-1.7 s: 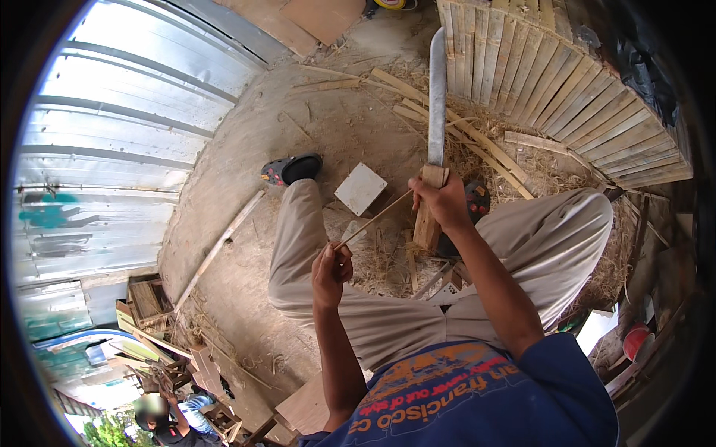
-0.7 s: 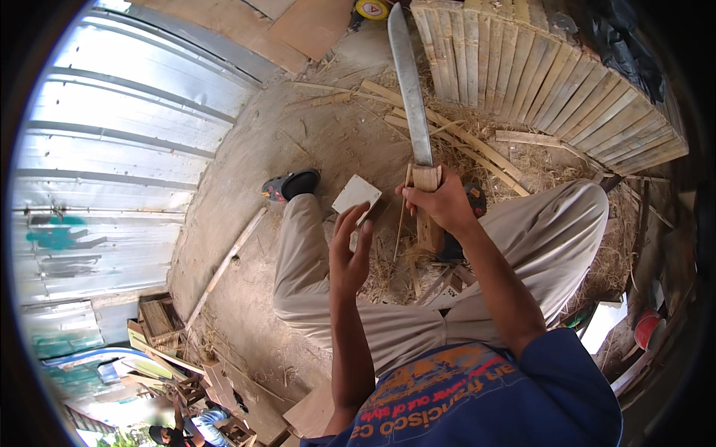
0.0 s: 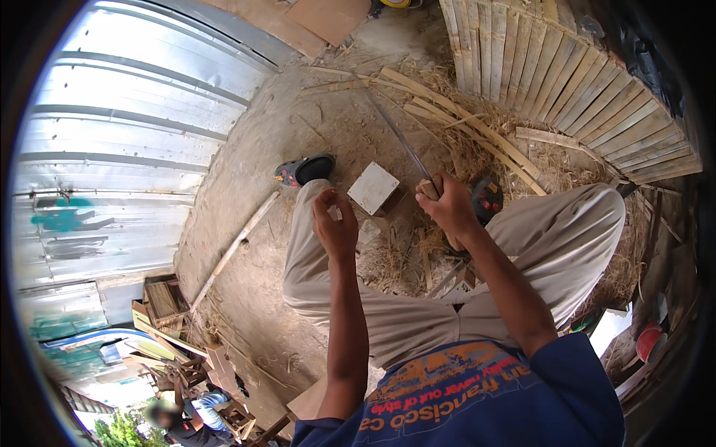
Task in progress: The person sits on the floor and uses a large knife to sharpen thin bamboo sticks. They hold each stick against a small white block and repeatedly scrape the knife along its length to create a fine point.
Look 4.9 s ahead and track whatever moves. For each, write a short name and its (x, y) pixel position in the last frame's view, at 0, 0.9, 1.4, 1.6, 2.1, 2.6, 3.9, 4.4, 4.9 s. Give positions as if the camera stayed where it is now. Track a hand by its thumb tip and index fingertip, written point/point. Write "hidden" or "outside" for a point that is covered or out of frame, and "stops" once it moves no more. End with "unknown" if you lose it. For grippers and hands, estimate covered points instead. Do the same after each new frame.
large knife with wooden handle: (415, 160) (357, 224) (377, 224) (376, 229) (380, 225) (386, 230) (388, 216) (393, 217) (359, 249)
thin bamboo stick: (381, 211) (345, 209) (348, 215) (344, 215) (343, 209) (345, 211) (345, 209) (345, 215) (344, 218)
left hand: (336, 195)/(332, 187) (328, 217)/(327, 210) (331, 228)/(330, 222) (326, 227)/(325, 222) (325, 220)/(324, 218) (322, 220)/(323, 221) (324, 213)/(326, 219) (318, 222)/(323, 231) (319, 237)/(324, 246)
right hand: (417, 198)/(425, 186) (377, 249)/(390, 237) (388, 252)/(401, 242) (393, 252)/(406, 244) (394, 249)/(410, 240) (395, 251)/(412, 242) (398, 247)/(413, 241) (402, 244)/(418, 233) (384, 265)/(397, 251)

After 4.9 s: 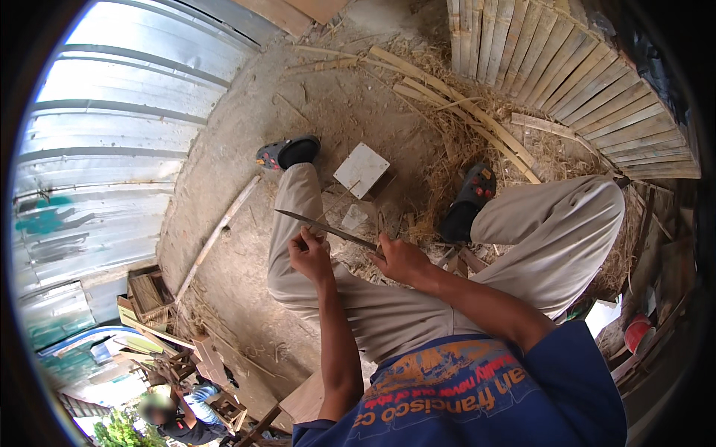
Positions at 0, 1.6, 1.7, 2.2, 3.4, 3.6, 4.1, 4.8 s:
large knife with wooden handle: (347, 237) (353, 219) (358, 218) (363, 212) (381, 202) (358, 215) (382, 205) (357, 217)
thin bamboo stick: (330, 205) (332, 195) (333, 196) (334, 193) stops
left hand: (305, 225)/(310, 234) (309, 199)/(311, 208) (308, 200)/(311, 209) (311, 204)/(311, 206) (305, 197)/(306, 204) (311, 197)/(312, 204) (305, 198)/(309, 208) (306, 190)/(307, 197)
right hand: (374, 254)/(386, 238) (381, 236)/(396, 226) (382, 237)/(397, 227) (381, 233)/(396, 222) (397, 225)/(412, 216) (374, 240)/(388, 226) (390, 233)/(405, 226) (376, 239)/(392, 228)

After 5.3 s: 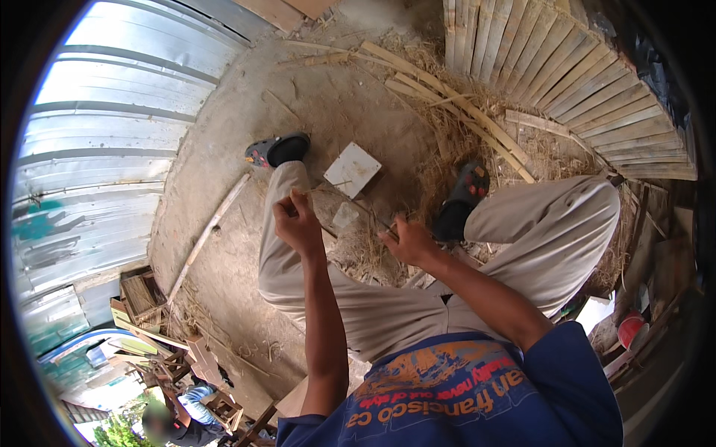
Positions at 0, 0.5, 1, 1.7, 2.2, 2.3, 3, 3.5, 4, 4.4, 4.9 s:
large knife with wooden handle: (365, 211) (365, 215) (370, 206) (374, 196) (426, 127) (442, 122) (409, 126) (406, 135) (381, 157) (354, 193) (363, 206)
thin bamboo stick: (322, 189) (320, 194) (321, 190) (315, 204) (345, 196) (353, 195) (396, 200) (341, 205) (328, 182) (326, 187) (322, 197)
left hand: (292, 188)/(295, 199) (286, 196)/(292, 207) (287, 191)/(291, 200) (282, 217)/(286, 218) (281, 229)/(290, 227) (288, 223)/(297, 222) (377, 208)/(371, 187) (322, 190)/(317, 179) (308, 181)/(304, 179) (314, 190)/(310, 189) (297, 209)/(296, 207)
right hand: (383, 233)/(398, 224) (384, 241)/(398, 226) (390, 231)/(404, 219) (397, 220)/(413, 211) (403, 173)/(407, 176) (412, 168)/(415, 169) (417, 177)/(423, 162) (411, 175)/(422, 169) (396, 190)/(410, 181) (374, 222)/(385, 206) (388, 224)/(397, 207)

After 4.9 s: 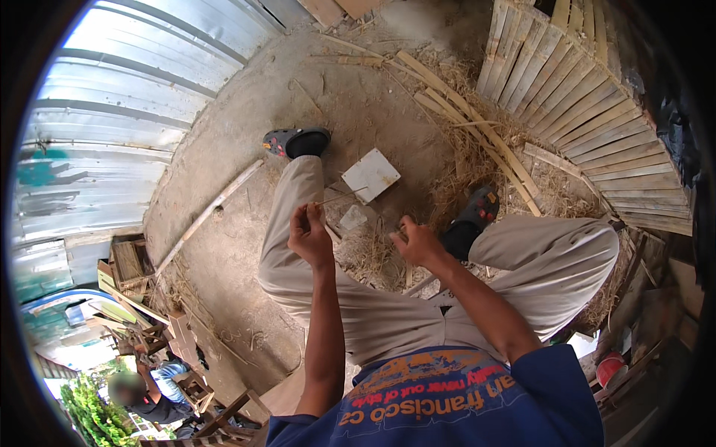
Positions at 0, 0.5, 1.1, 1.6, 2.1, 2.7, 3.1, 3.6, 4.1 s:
large knife with wooden handle: (375, 212) (364, 217) (381, 215) (431, 167) (459, 154) (444, 160) (437, 159) (421, 163) (416, 163)
thin bamboo stick: (339, 197) (341, 192) (340, 189) (337, 202) (380, 204) (367, 213) (363, 216) (354, 204) (365, 183)
left hand: (312, 204)/(311, 202) (317, 200)/(316, 200) (310, 192)/(312, 195) (284, 229)/(289, 226) (315, 218)/(319, 218) (297, 222)/(307, 225) (302, 223)/(303, 225) (341, 205)/(333, 200) (356, 173)/(351, 170)
right hand: (397, 233)/(407, 219) (387, 243)/(398, 232) (400, 237)/(411, 224) (418, 191)/(423, 195) (438, 187)/(442, 177) (426, 200)/(428, 188) (422, 205)/(424, 191) (419, 199)/(427, 192) (417, 205)/(424, 200)

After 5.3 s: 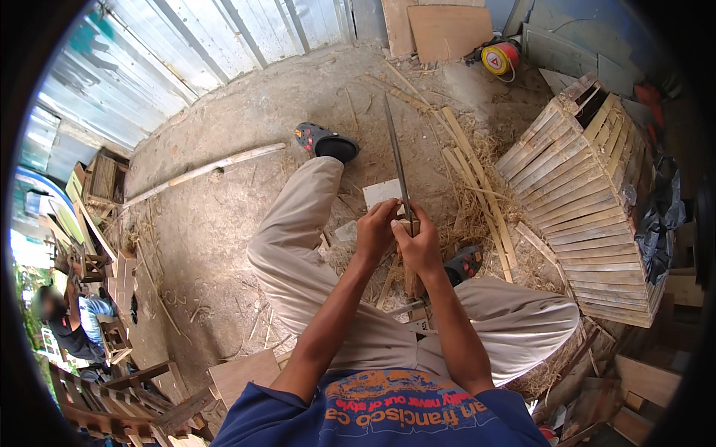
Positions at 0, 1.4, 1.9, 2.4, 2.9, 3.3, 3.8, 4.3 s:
right hand: (396, 223)/(404, 203) (396, 222)/(405, 200) (395, 221)/(403, 200) (394, 223)/(404, 202) (394, 221)/(405, 199) (395, 219)/(404, 196) stops

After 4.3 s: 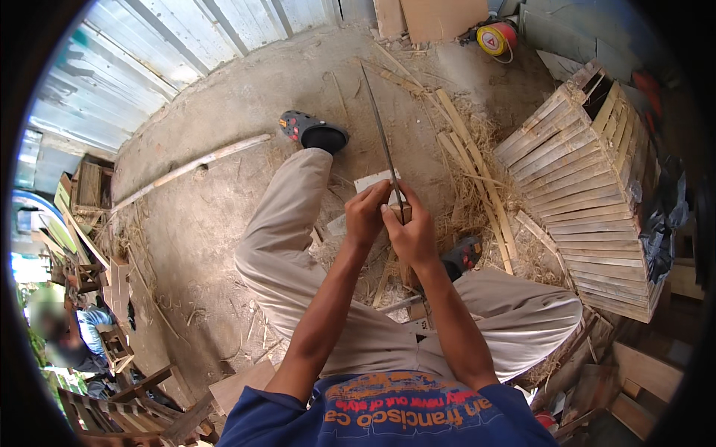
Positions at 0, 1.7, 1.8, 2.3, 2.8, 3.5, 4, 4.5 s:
large knife with wooden handle: (392, 170) (372, 185) (361, 190) (368, 186) (366, 200) (429, 182) (441, 179) (421, 180)
thin bamboo stick: hidden (374, 191) (374, 192) (376, 186) (373, 185) (348, 193) (363, 181) (349, 170)
left hand: (386, 199)/(388, 182) (355, 189)/(356, 190) (353, 188)/(353, 189) (357, 185)/(357, 184) (347, 182)/(348, 181) (285, 161)/(293, 164) (307, 144)/(323, 141) (329, 151)/(345, 142)
right hand: (386, 210)/(396, 187) (377, 220)/(380, 224) (370, 215)/(371, 223) (376, 215)/(377, 227) (377, 223)/(378, 238) (410, 205)/(409, 206) (409, 214)/(411, 213) (401, 221)/(403, 217)

